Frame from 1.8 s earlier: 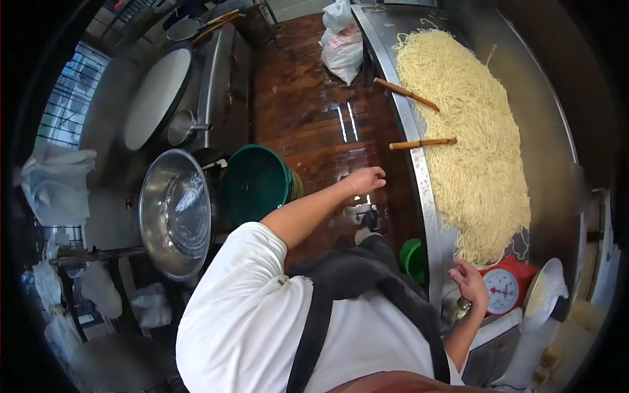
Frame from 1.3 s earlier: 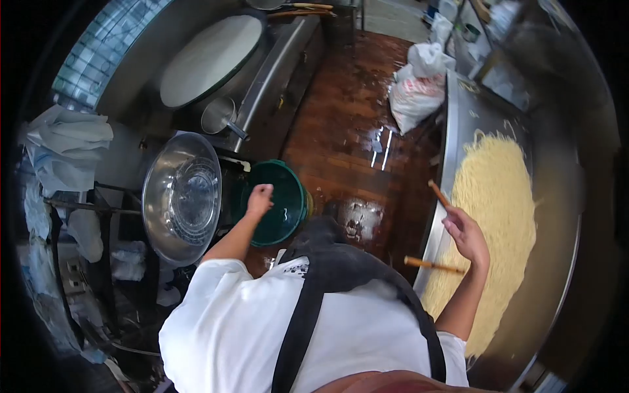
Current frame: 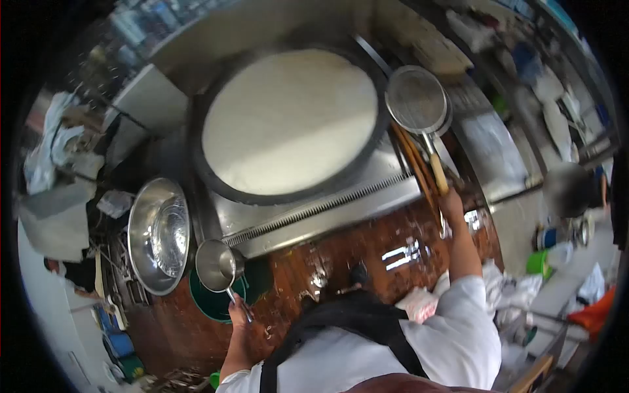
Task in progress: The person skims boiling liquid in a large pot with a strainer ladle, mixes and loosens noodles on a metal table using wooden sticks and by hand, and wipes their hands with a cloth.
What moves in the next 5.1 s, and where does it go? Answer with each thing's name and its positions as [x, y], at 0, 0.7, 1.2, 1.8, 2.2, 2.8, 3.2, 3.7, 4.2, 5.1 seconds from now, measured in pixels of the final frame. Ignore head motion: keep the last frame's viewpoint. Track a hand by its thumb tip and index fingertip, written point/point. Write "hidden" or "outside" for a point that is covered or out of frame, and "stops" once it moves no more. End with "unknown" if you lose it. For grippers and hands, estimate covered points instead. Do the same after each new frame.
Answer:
steel water dipper with handle: [217, 265] [216, 268] [210, 270] [206, 268] [207, 267] [207, 263] [208, 262] stops
mesh strainer ladle with wooden handle: [416, 100] [340, 71] [273, 181] [192, 225] [194, 225] [342, 90] [284, 179] [195, 207] [187, 222] [311, 154]
left hand: [235, 293]/[241, 301] [234, 291]/[242, 300] [225, 296]/[231, 304] [214, 297]/[218, 300] [216, 296]/[221, 302] [220, 290]/[226, 299] [221, 288]/[228, 297] [217, 287]/[224, 295] stops
right hand: [437, 193]/[446, 190] [397, 122]/[400, 114] [305, 244]/[308, 245] [278, 299]/[280, 285] [292, 282]/[288, 267] [370, 137]/[377, 130] [321, 236]/[325, 236] [265, 278]/[269, 268] [287, 262]/[285, 251] [341, 216]/[345, 219]

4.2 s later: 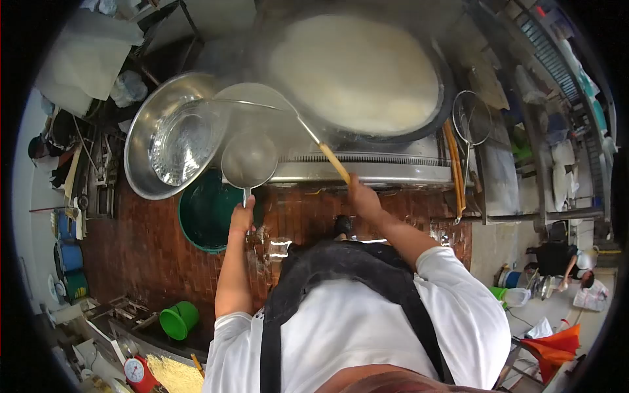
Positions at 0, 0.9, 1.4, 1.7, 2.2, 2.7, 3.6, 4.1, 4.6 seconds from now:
steel water dipper with handle: [249, 161] [248, 160] [247, 157] [245, 158] [247, 158] [240, 171] [245, 160] [262, 171] [268, 173]
mesh strainer ladle with wooden handle: [254, 108] [408, 104] [308, 91] [258, 112] [377, 38] [403, 32] [313, 63] [265, 124] [276, 77]
left hand: [252, 193]/[248, 209] [252, 194]/[250, 208] [248, 192]/[246, 206] [245, 194]/[241, 207] [246, 195]/[242, 206] [248, 205]/[249, 214] [249, 199]/[248, 212] [262, 206]/[257, 217] [270, 209]/[264, 219]
right hand: [351, 187]/[352, 177] [412, 164]/[413, 168] [348, 183]/[349, 181] [344, 201]/[348, 187] [408, 117]/[417, 112] [423, 68]/[422, 72] [360, 127]/[363, 127] [349, 211]/[354, 199] [370, 190]/[376, 180]

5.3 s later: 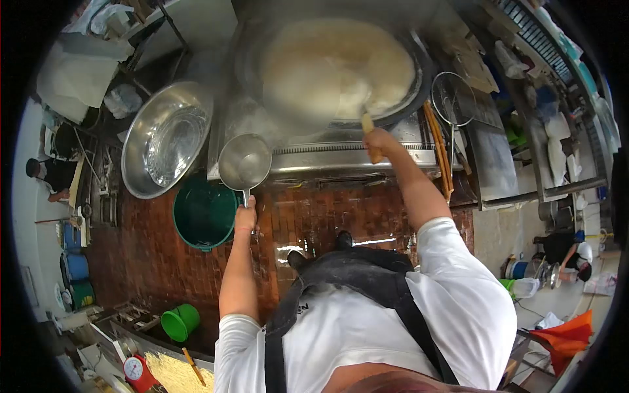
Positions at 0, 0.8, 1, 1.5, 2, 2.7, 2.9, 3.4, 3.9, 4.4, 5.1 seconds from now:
steel water dipper with handle: [245, 163] [244, 165] [243, 166] [243, 167] [245, 165] [245, 164] [246, 164] [248, 165] [233, 179] [184, 240] [225, 211]
mesh strainer ladle with wooden handle: [349, 92] [247, 127] [233, 103] [392, 73] [294, 74] [238, 136] [244, 132] [449, 57] [449, 90] stops
left hand: [252, 196]/[248, 209] [247, 199]/[244, 211] [247, 199]/[243, 211] [248, 200]/[244, 213] [251, 197]/[248, 212] [252, 198]/[249, 211] [253, 198]/[251, 213] [262, 197]/[263, 204] [260, 207]/[257, 211] [203, 249]/[205, 255] [216, 229]/[216, 230]
right hand: [362, 143]/[366, 145] [329, 194]/[330, 179] [341, 179]/[339, 165] [395, 131]/[397, 133] [316, 142]/[318, 143] [338, 196]/[338, 184] [337, 194]/[338, 180] [446, 159]/[455, 153] [443, 166]/[450, 158] [424, 161]/[431, 147] [383, 264]/[385, 262]

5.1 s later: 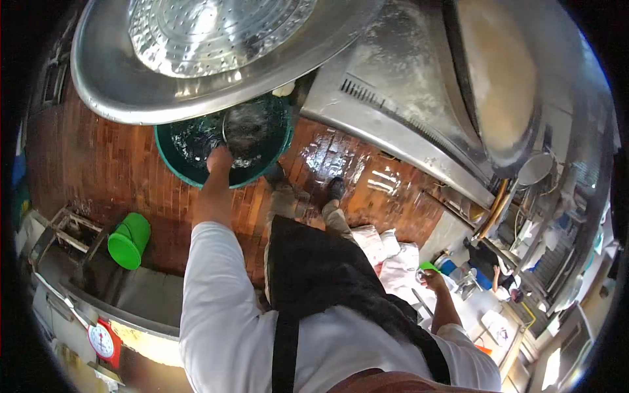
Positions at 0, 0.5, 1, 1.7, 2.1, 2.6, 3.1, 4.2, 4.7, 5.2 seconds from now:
steel water dipper with handle: [246, 126] [237, 151] [364, 218] [451, 80] outside [152, 175] [217, 118] [267, 248] [585, 167] hidden
left hand: [226, 153]/[223, 151] [232, 201]/[229, 186] [358, 301]/[345, 285] [409, 162]/[401, 134] [250, 173]/[219, 128] [180, 204]/[170, 204] [211, 142]/[207, 142] [287, 300]/[275, 285] [548, 209]/[546, 195] unknown
right hand: [422, 275]/[422, 271] [414, 231]/[414, 226] [397, 124]/[387, 113] [378, 105]/[382, 89] [397, 167]/[410, 145] [376, 171]/[393, 145] [382, 178]/[395, 145] [407, 200]/[417, 171] [465, 246]/[475, 230] [456, 250]/[465, 234]

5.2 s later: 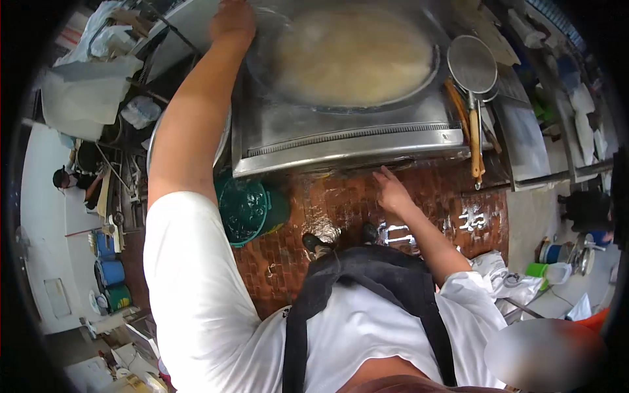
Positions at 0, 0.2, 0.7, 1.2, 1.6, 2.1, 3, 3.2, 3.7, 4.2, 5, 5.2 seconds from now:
steel water dipper with handle: [236, 5] [208, 42] [199, 223] [236, 211] [253, 203] [212, 208] [258, 45] [284, 8] [305, 69] [522, 36] hidden hidden
left hand: [244, 11]/[230, 10] [221, 79]/[215, 74] [217, 236]/[213, 237] [237, 221]/[236, 221] [250, 223]/[251, 219] [222, 235]/[220, 231] [262, 71]/[257, 70] [284, 44]/[275, 38] [332, 91]/[322, 95] [339, 140]/[340, 116] [310, 226]/[300, 213] [270, 279]/[262, 271]
right hand: [379, 194]/[374, 175] [344, 198]/[338, 181] [261, 177]/[246, 169] [261, 174]/[247, 169] [261, 173]/[249, 170] [259, 174]/[245, 168] [327, 109]/[330, 99] [339, 108]/[342, 101] [326, 134]/[328, 119] [491, 82]/[508, 81] [496, 71]/[488, 66] [291, 155]/[284, 152]

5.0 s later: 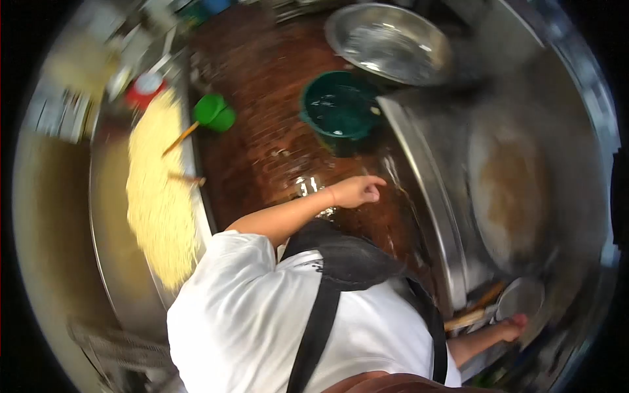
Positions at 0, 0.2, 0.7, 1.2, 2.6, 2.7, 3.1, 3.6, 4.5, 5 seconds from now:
reddish-brown wooden stick: [187, 179] [187, 179] [187, 179] [176, 175] [169, 250] [177, 250] [167, 270] [183, 232] [191, 277] [165, 215]
yellow-brown wooden stick: [180, 139] [180, 139] [180, 139] [173, 140] [144, 222] [142, 215] [132, 217] [158, 203] [130, 168] [145, 184]
pile of yellow noodles: [161, 192] [161, 192] [161, 192] [161, 192] [160, 198] [158, 199] [150, 203] [162, 197] [142, 201] [168, 202]
left hand: [378, 193]/[384, 180] [305, 165]/[309, 154] [187, 176]/[191, 183] [179, 172]/[186, 175] [166, 243]/[171, 248] [171, 242]/[174, 247] [168, 260]/[170, 265] [187, 226]/[187, 233] [193, 281]/[197, 288] [166, 209]/[168, 215]
right hand: [523, 324]/[526, 316] [430, 157]/[430, 149] [200, 131]/[195, 124] [186, 133]/[184, 130] [149, 216]/[149, 215] [148, 210]/[148, 209] [137, 207]/[137, 207] [166, 193]/[165, 193] [134, 130]/[132, 134] [154, 177]/[154, 176]

